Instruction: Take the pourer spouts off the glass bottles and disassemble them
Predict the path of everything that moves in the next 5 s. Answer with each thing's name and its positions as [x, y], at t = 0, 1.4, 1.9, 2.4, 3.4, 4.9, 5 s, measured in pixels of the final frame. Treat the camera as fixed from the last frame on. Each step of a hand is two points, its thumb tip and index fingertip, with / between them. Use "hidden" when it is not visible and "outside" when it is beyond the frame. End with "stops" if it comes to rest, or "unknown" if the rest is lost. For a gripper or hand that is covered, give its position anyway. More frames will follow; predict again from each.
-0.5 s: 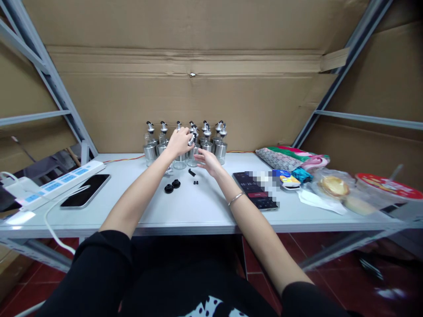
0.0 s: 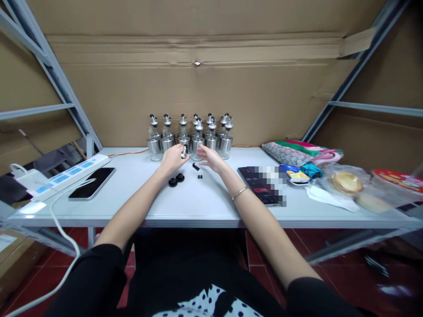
black spout lever: [185, 148] hidden [200, 164] [202, 165] [198, 166] stops
right hand: [201, 144]/[196, 149] [202, 143]/[199, 154] [202, 162]/[199, 163] [206, 164]/[203, 164] [201, 165]/[197, 168] stops

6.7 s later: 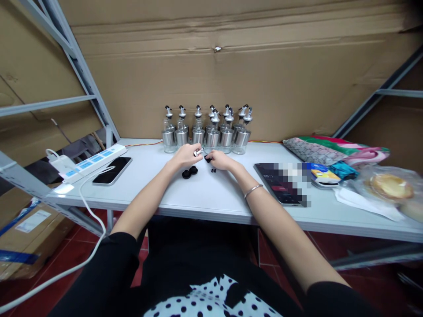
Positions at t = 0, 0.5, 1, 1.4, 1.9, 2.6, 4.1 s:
left hand: [199, 156]/[199, 155] [201, 156]/[200, 151] [205, 151]/[202, 150] [204, 151]/[204, 151] [202, 153]/[204, 150] [203, 151]/[204, 149] [206, 150]/[205, 148]
right hand: [213, 161]/[205, 159] [206, 150]/[200, 151] [206, 149]/[203, 149] [207, 150]/[205, 153] [206, 152]/[204, 154] [206, 151]/[204, 152] [202, 146]/[207, 150]

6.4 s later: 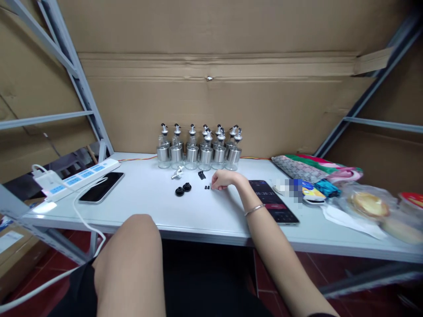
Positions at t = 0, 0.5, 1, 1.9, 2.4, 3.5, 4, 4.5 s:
silver metal pourer spout: [177, 173] [177, 173] [181, 168] [189, 158] [190, 159] [193, 161] stops
small black spout tip plug: [211, 186] [213, 183] [211, 182] [205, 188] [201, 190] [208, 185] stops
right hand: [216, 189]/[218, 189] [216, 187]/[217, 187] [214, 183]/[213, 186] [204, 189]/[209, 189] [206, 195]/[200, 192] [209, 184]/[207, 185] [213, 186]/[206, 185] [215, 192]/[205, 188]

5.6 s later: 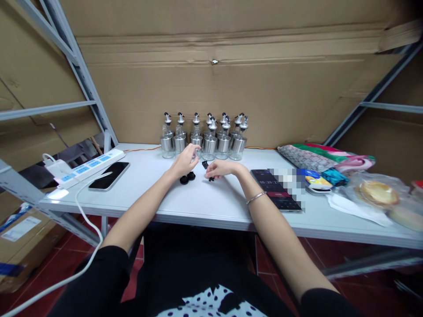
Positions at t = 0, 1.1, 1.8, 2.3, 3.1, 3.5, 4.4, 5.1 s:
silver metal pourer spout: [196, 152] [199, 152] [199, 155] [203, 158] [198, 159] [197, 158] [190, 149] [187, 149]
black round spout stopper: hidden [204, 152] hidden hidden hidden hidden [194, 150] [191, 150]
left hand: [197, 158]/[201, 150] [204, 158]/[203, 150] [206, 158]/[203, 151] [209, 162]/[204, 154] [208, 164]/[199, 165] [202, 159]/[198, 163] [192, 143]/[185, 152] [188, 140]/[179, 152]
right hand: [206, 178]/[209, 180] [203, 147]/[203, 150] [203, 147]/[205, 156] [206, 147]/[209, 162] [199, 150]/[207, 163] [199, 149]/[207, 160] [194, 148]/[194, 155] [189, 154]/[191, 152]

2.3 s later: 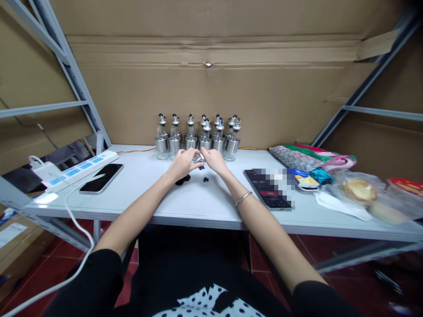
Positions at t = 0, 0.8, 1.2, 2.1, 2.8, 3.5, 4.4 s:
silver metal pourer spout: [198, 158] [193, 160] [192, 159] [185, 150] [182, 150] [187, 151] [188, 152]
left hand: [203, 163]/[199, 154] [203, 165]/[194, 165] [197, 160]/[193, 164] [187, 144]/[179, 153] [183, 141]/[174, 153] [187, 142]/[181, 155] [190, 144]/[186, 158]
right hand: [201, 148]/[204, 162] [194, 151]/[202, 164] [193, 150]/[201, 161] [189, 149]/[189, 156] [184, 155]/[186, 153] [193, 155]/[192, 155] [200, 151]/[195, 153]

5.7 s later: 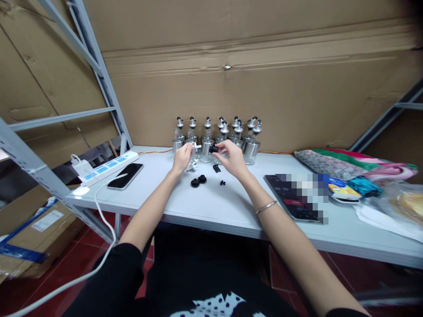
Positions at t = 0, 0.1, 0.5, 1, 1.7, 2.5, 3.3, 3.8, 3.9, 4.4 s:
silver metal pourer spout: [196, 148] [196, 149] [194, 161] [196, 164] [198, 164] [198, 164] [198, 164] [198, 164] [198, 164] hidden
black round spout stopper: [214, 149] [215, 147] [210, 159] [207, 171] [211, 170] [212, 187] [203, 182] stops
left hand: [192, 143]/[192, 154] [191, 147]/[191, 154] [192, 154]/[192, 158] [201, 167]/[200, 160] [199, 167]/[201, 161] [199, 168]/[200, 161] [202, 168]/[200, 162] [199, 168]/[200, 158] [201, 166]/[201, 158] [202, 159]/[202, 155]
right hand: [214, 153]/[214, 149] [216, 152]/[214, 147] [214, 161]/[208, 157] [209, 171]/[202, 169] [212, 173]/[208, 172] [209, 188]/[203, 177] [209, 182]/[198, 172] [206, 180]/[203, 176] [208, 179]/[206, 177] [222, 146]/[231, 133]

